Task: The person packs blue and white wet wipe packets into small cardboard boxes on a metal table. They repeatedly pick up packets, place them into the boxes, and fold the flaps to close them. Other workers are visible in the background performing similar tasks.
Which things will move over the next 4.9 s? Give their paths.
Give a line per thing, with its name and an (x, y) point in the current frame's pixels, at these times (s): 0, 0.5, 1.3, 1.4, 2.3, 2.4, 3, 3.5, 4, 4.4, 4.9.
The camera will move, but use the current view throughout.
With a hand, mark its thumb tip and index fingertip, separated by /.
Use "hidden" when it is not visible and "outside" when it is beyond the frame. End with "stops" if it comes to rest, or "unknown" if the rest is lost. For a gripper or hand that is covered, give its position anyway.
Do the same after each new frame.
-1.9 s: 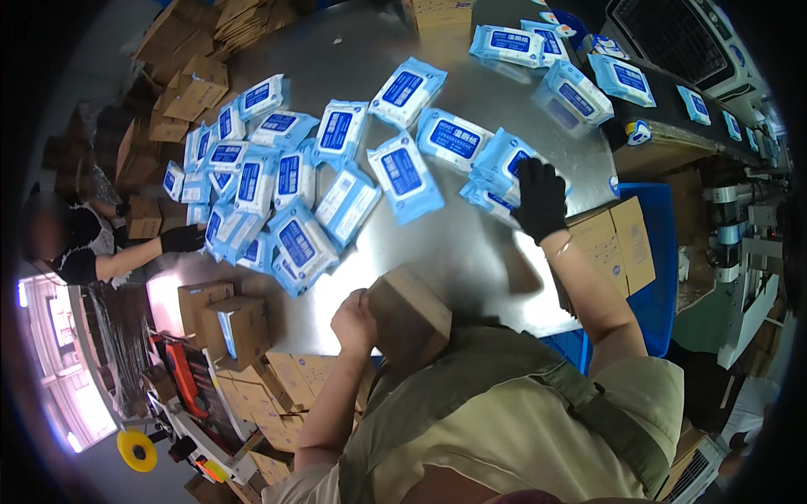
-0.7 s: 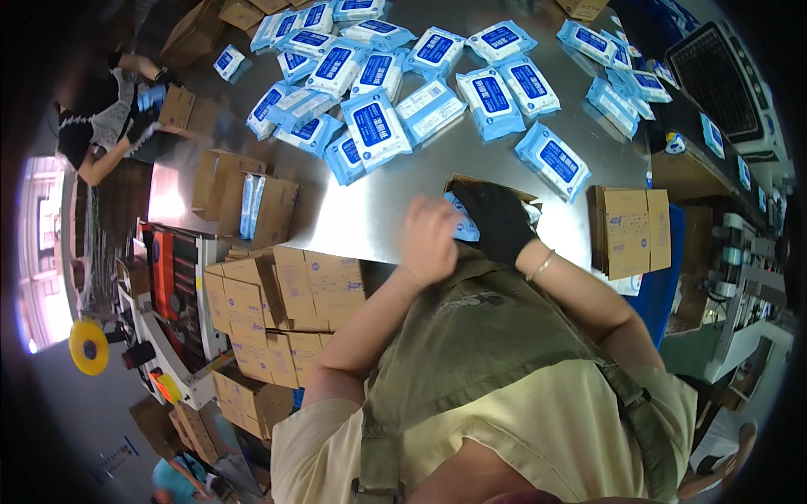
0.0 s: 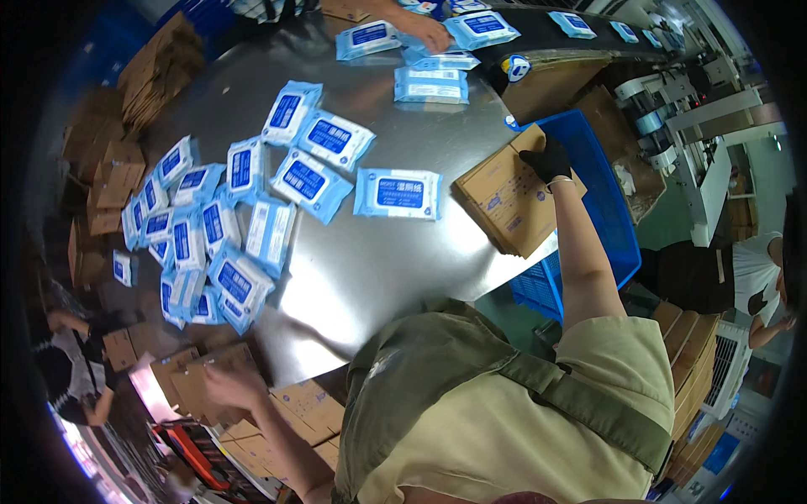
small cardboard box: (520, 189) (497, 197) (356, 294) (353, 294) (338, 309) (346, 318) (350, 323) (343, 312) (336, 301) (325, 315) (311, 332)
pair of blue wet wipe packets: (334, 139) (334, 139) (334, 139) (334, 139) (334, 139) (334, 139) (328, 125) (410, 211) (394, 195) (309, 318) (328, 319)
left hand: (227, 363)/(212, 363) (410, 189)/(437, 190) (353, 345)/(347, 336) (342, 325)/(331, 315) (302, 302)/(301, 291) (304, 303)/(304, 298) (308, 319)/(306, 312) (300, 313)/(298, 303) (304, 288)/(293, 279) (333, 296)/(318, 278) (354, 309)/(335, 282)
right hand: (522, 153)/(543, 136) (503, 145)/(515, 152) (362, 282)/(356, 243) (360, 275)/(352, 237) (358, 295)/(348, 270) (366, 309)/(343, 269) (321, 150)/(313, 114) (413, 239)/(401, 201) (391, 198)/(386, 144) (328, 344)/(309, 283) (335, 353)/(312, 308)

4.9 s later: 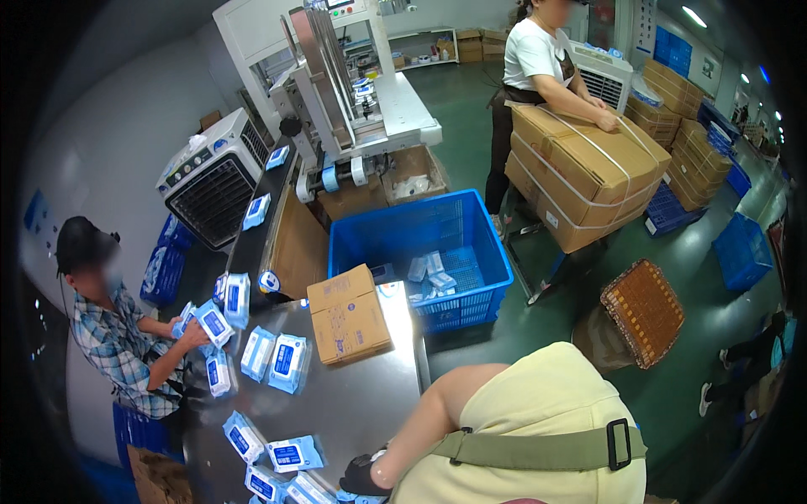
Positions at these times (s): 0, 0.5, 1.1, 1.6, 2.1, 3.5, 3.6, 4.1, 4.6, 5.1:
small cardboard box: (348, 314) (348, 314) (351, 322) (356, 326) (334, 438) (384, 491) (394, 486) (412, 497) (402, 495) (403, 497)
pair of blue wet wipe packets: (363, 491) outside hidden hidden hidden hidden hidden outside stops
pair of blue wet wipe packets: (296, 454) (296, 454) (296, 454) (296, 454) (296, 454) (296, 454) (296, 454) (300, 447) (295, 446) (324, 490)
left hand: (379, 472)/(351, 474) outside outside (351, 366)/(356, 374) (327, 479)/(331, 469) (361, 499)/(356, 501) (369, 499)/outside outside stops
right hand: (389, 500)/(349, 496) (372, 502)/outside (318, 322)/(309, 299) (325, 309)/(332, 286) (311, 403)/(303, 393) (363, 488)/(362, 484) (361, 482)/(342, 476) (298, 456)/(270, 433) (294, 446)/(289, 444) (329, 487)/(315, 501)

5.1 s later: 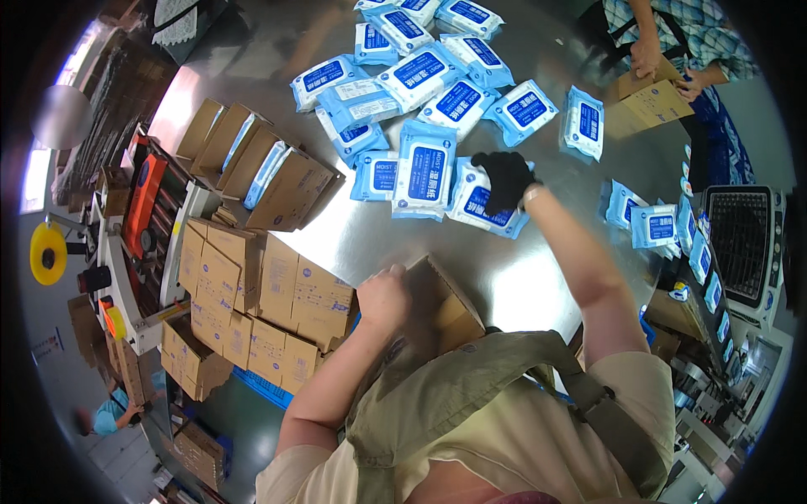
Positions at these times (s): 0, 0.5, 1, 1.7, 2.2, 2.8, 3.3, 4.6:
small cardboard box: (438, 309) (442, 299) (432, 308) (298, 211) (270, 189) stops
small cardboard box: (613, 349) (613, 349) (613, 349) (613, 349) (590, 339) (620, 327) (457, 314) (459, 304)
pair of blue wet wipe packets: (489, 198) (499, 227) (439, 316) (283, 194) hidden hidden (255, 180) (255, 180)
left hand: (399, 280)/(398, 281) (410, 265)/(402, 263) (413, 272)/(407, 262) (293, 225)/(281, 224) (549, 317)/(544, 296) (571, 283)/(572, 281) (414, 315)/(412, 276) (438, 261)/(436, 250)
right hand: (489, 205)/(475, 164) (501, 237)/(507, 202) (448, 325)/(465, 285) (527, 291)/(538, 264) (622, 329)/(629, 338) (635, 321)/(638, 311) (470, 303)/(504, 270) (472, 288)/(471, 260)

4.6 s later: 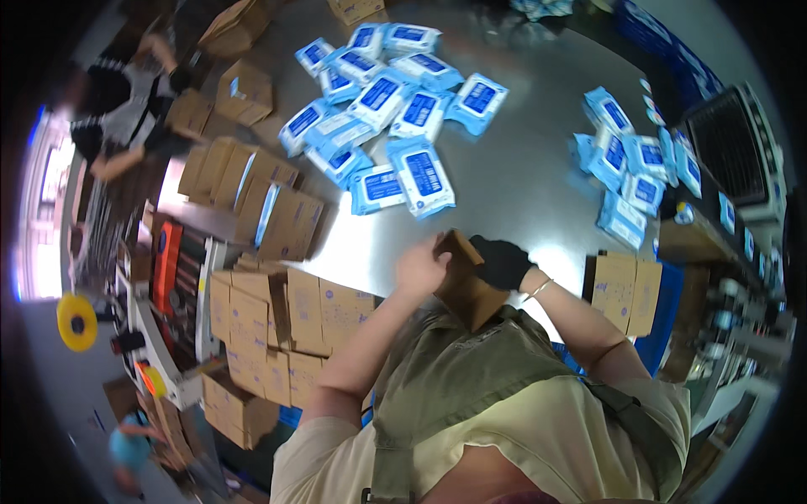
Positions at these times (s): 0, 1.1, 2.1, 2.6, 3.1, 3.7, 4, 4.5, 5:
small cardboard box: (469, 280) (471, 285) (488, 257) (327, 240) (287, 209) stops
small cardboard box: (625, 294) (625, 294) (625, 294) (625, 294) (604, 297) (605, 283) (536, 242) (454, 262) (469, 223)
pair of blue wet wipe packets: hidden (454, 214) (473, 256) (306, 235) (289, 221) (269, 205) stops
left hand: (443, 248)/(439, 241) (458, 255)/(458, 253) (455, 270)/(453, 238) (333, 257)/(320, 260) (473, 223)/(473, 215) (602, 259)/(595, 256) (496, 216)/(491, 210) (444, 259)/(438, 252) (453, 235)/(454, 228)
right hand: (480, 266)/(473, 241) (472, 216)/(470, 195) (469, 270)/(459, 244) (558, 237)/(557, 213) (635, 284)/(647, 292) (643, 247)/(651, 248) (580, 210)/(586, 193) (491, 238)/(504, 205) (536, 245)/(557, 207)

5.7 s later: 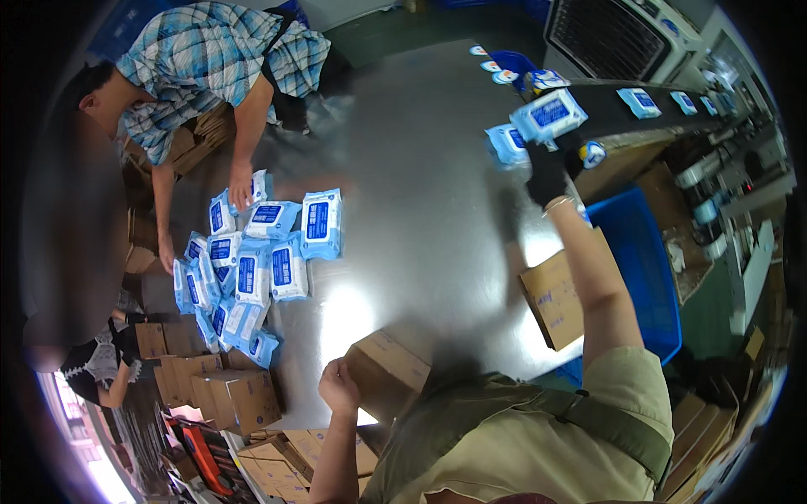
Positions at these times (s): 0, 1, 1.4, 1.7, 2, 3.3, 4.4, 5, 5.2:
small cardboard box: (386, 374) (390, 372) (389, 361) (420, 375) (413, 361) (275, 412) stops
small cardboard box: (561, 296) (561, 296) (561, 296) (561, 296) (561, 296) (545, 309) (385, 380) (408, 386) (407, 381)
pair of blue wet wipe packets: (545, 120) (437, 252) (428, 258) (389, 344) (445, 333) hidden (259, 412) stops
left hand: (341, 366)/(343, 362) (345, 362)/(346, 360) (349, 356)/(348, 354) (358, 356)/(355, 350) (384, 384)/(375, 372) (500, 290)/(496, 288) (409, 389)/(396, 368) (363, 348)/(362, 341) (369, 363)/(364, 366)
right hand: (528, 175)/(520, 147) (451, 263)/(435, 225) (436, 256)/(425, 211) (409, 358)/(401, 308) (400, 378)/(374, 357) (580, 260)/(585, 261) (421, 384)/(405, 360) (402, 367)/(405, 340) (437, 283)/(426, 249)

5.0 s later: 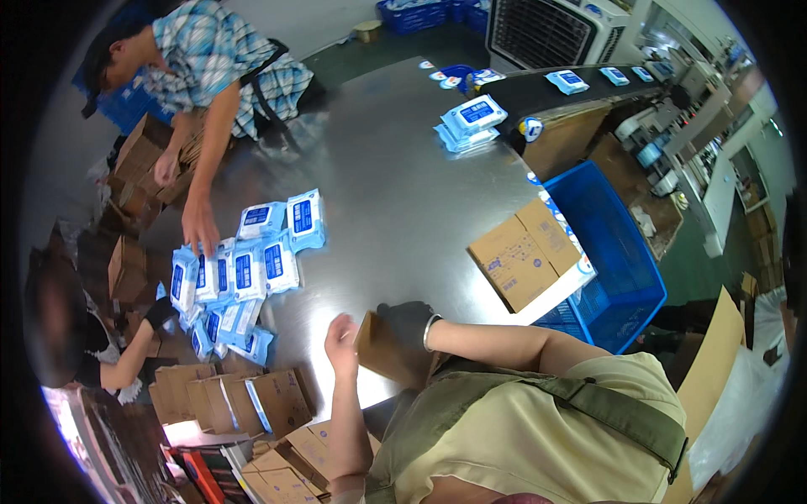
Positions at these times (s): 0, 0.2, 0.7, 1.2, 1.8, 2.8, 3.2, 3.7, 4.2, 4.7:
small cardboard box: (397, 349) (396, 349) (404, 344) (379, 355) (370, 349) (320, 377) (302, 386) stops
small cardboard box: (525, 253) (525, 253) (525, 253) (525, 253) (525, 253) (510, 275) (425, 277) (378, 324) (395, 312) (393, 336)
pair of blue wet wipe packets: (470, 123) (470, 123) (436, 158) (381, 218) (351, 345) (289, 385) stops
left hand: (350, 328)/(349, 323) (358, 341)/(354, 347) (365, 347)/(362, 356) (341, 357)/(338, 363) (345, 345)/(343, 344) (482, 270)/(471, 274) (383, 294)/(378, 286) (398, 328)/(380, 323) (375, 328)/(383, 326) (353, 333)/(351, 335)
right hand: (389, 335)/(388, 312) (408, 255)/(394, 228) (449, 170)/(431, 146) (397, 232)/(371, 203) (383, 339)/(354, 301) (525, 220)/(540, 216) (458, 273)/(448, 234) (434, 315)/(416, 283) (415, 298)/(406, 269) (488, 150)/(484, 128)

